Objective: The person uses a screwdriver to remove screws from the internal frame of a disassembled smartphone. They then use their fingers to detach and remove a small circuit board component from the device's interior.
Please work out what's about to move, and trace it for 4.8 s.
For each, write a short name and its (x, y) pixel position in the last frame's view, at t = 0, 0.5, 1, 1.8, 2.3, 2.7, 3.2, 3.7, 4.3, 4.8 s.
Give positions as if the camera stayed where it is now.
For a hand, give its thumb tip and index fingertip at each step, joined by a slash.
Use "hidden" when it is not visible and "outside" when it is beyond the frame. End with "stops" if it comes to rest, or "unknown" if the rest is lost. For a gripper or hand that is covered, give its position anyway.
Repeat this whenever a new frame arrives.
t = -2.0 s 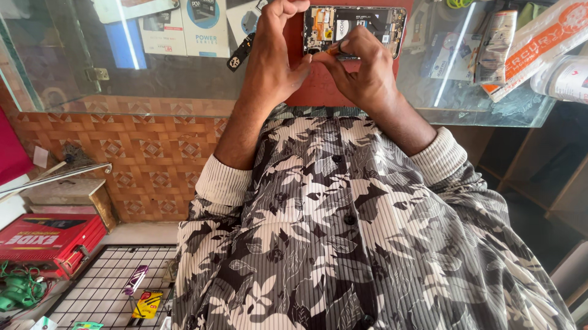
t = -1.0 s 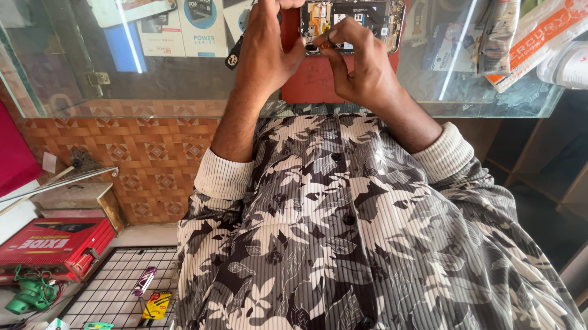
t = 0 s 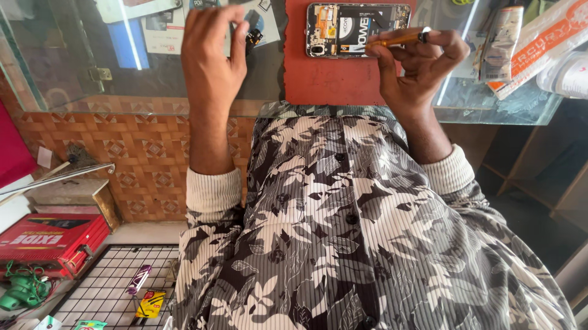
orange precision screwdriver: (397, 39) (394, 47) (394, 50) (378, 104) (363, 114) (352, 91) (352, 14) stops
left hand: (241, 23)/(235, 15) (241, 26)/(238, 21) (242, 24)/(237, 21) (333, 88)/(315, 79) (331, 88)/(316, 81) (334, 73)/(320, 65) (321, 44)/(327, 6) (320, 46)/(326, 10) (314, 39)/(318, 10) (328, 47)/(333, 13)
right hand: (380, 46)/(426, 36) (378, 53)/(420, 41) (379, 56)/(422, 46) (359, 105)/(414, 106) (344, 109)/(373, 115) (346, 91)/(356, 96) (356, 22)/(374, 9) (353, 23)/(370, 7) (352, 21)/outside (350, 22)/(365, 2)

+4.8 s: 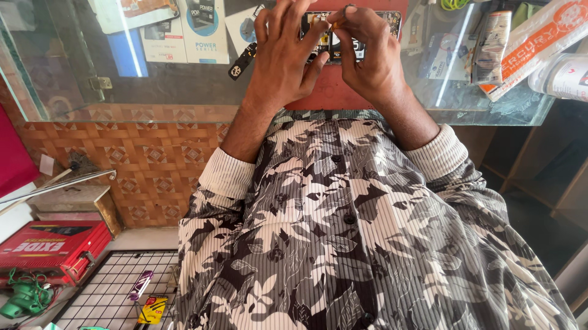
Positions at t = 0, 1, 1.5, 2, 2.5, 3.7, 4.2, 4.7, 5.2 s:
orange precision screwdriver: (339, 18) (338, 21) (344, 19) (421, 31) (409, 37) (365, 80) (349, 8) hidden hidden
left hand: (321, 54)/(324, 20) (334, 66)/(326, 18) (335, 70)/(321, 21) (229, 45)/(226, 40) (246, 37)/(241, 36) (330, 74)/(313, 61) (321, 31)/(317, 2) (311, 36)/outside (312, 38)/outside
right hand: (341, 29)/(353, 9) (330, 33)/(356, 12) (337, 24)/(371, 10) (400, 32)/(462, 19) (390, 40)/(447, 26) (352, 83)/(387, 81) (355, 18)/(378, 1) (347, 12)/outside (344, 12)/outside

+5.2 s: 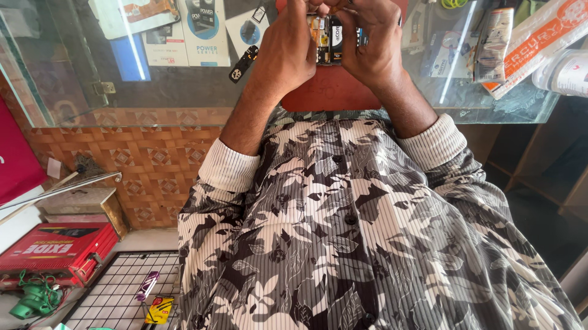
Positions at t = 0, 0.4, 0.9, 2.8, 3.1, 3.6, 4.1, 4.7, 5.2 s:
orange precision screwdriver: hidden hidden hidden hidden outside (437, 8) (438, 36) (430, 41) (429, 42)
small black phone board component: (243, 63) (243, 63) (243, 63) (243, 63) (243, 63) (243, 63) (243, 63) (242, 63) (251, 38)
left hand: (311, 36)/outside (315, 37)/outside (316, 34)/outside (338, 62)/(320, 14) (337, 62)/(319, 18) (337, 68)/(321, 21) (209, 48)/(209, 32) (247, 65)/(233, 62) (249, 51)/(244, 40)
right hand: (343, 10)/outside (346, 10)/outside (344, 11)/outside (344, 3)/outside (340, 2)/outside (415, 17)/outside (418, 43)/(484, 27) (414, 47)/(475, 31) (413, 46)/(480, 29)

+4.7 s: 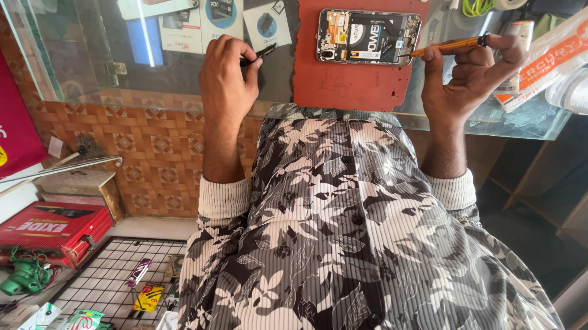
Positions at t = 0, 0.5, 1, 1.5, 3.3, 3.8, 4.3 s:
orange precision screwdriver: (447, 47) (446, 47) (445, 47) (463, 43) hidden hidden hidden
small black phone board component: (257, 55) (268, 31) (265, 36) (263, 32) (260, 20) stops
left hand: (262, 58)/(248, 54) (265, 44)/(261, 33) (253, 50)/(254, 45) (254, 43)/(248, 48) (299, 53)/(304, 44) (297, 41)/(303, 31) (292, 36)/(296, 27)
right hand: (430, 52)/(493, 40) (429, 51)/(499, 38) (428, 54)/(496, 40) (444, 48)/(512, 39) unknown

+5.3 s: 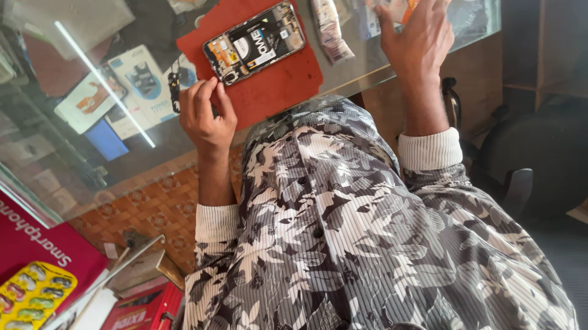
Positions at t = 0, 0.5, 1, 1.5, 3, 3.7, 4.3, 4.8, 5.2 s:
orange precision screwdriver: hidden outside (415, 8) (387, 17) (261, 93) (268, 103) (293, 71) (304, 68) (322, 60)
small black phone board component: (175, 92) (175, 92) (175, 92) (175, 92) (236, 104) (238, 104) (251, 90) (266, 85) (283, 75)
crumpled glue tube: (329, 27) (329, 27) (329, 27) (370, 11) (379, 24) stops
orange and white Mercury packet: (404, 9) outside (383, 42) stops
left hand: (217, 83)/(211, 79) (218, 82)/(213, 76) (221, 89)/(211, 85) (205, 94)/(195, 86) (234, 111)/(230, 100) (225, 105)/(227, 94) (199, 102)/(196, 96) (200, 103)/(197, 88) (176, 111)/(171, 93)
right hand: (388, 8)/outside outside (394, 12)/outside (369, 26)/(387, 22) (247, 100)/(246, 99) (255, 101)/(255, 96) (273, 74)/(272, 78) (285, 72)/(286, 74) (301, 70)/(301, 67)

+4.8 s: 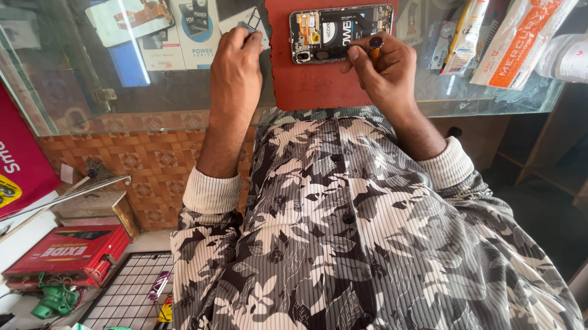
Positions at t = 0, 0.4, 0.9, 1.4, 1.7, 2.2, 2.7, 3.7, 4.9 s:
orange precision screwdriver: (375, 53) (395, 51) (392, 48) (389, 48) (389, 49) (392, 52) (413, 56) (383, 40) (369, 51)
opened smartphone with exposed battery: (341, 33) (341, 33) (341, 33) (341, 33) (341, 33) (341, 33) (341, 33) (342, 41) (331, 43)
small black phone board component: (334, 54) (356, 51) (338, 57) (339, 62) (341, 65) (339, 62) (382, 37) (366, 39) (357, 39)
left hand: (251, 51)/(256, 33) (231, 46)/(236, 25) (298, 54)/(301, 42) (309, 69)/(321, 57) (315, 76)/(324, 62) (319, 73)/(320, 61) (350, 73)/(347, 70) (351, 69)/(348, 28) (352, 69)/(365, 21)
right hand: (355, 49)/(353, 52) (371, 54)/(370, 51) (366, 50)/(362, 57) (372, 49)/(360, 60) (372, 50)/(360, 56) (374, 52)/(360, 52) (381, 61)/(383, 66) (366, 53)/(386, 44) (367, 58)/(373, 36)

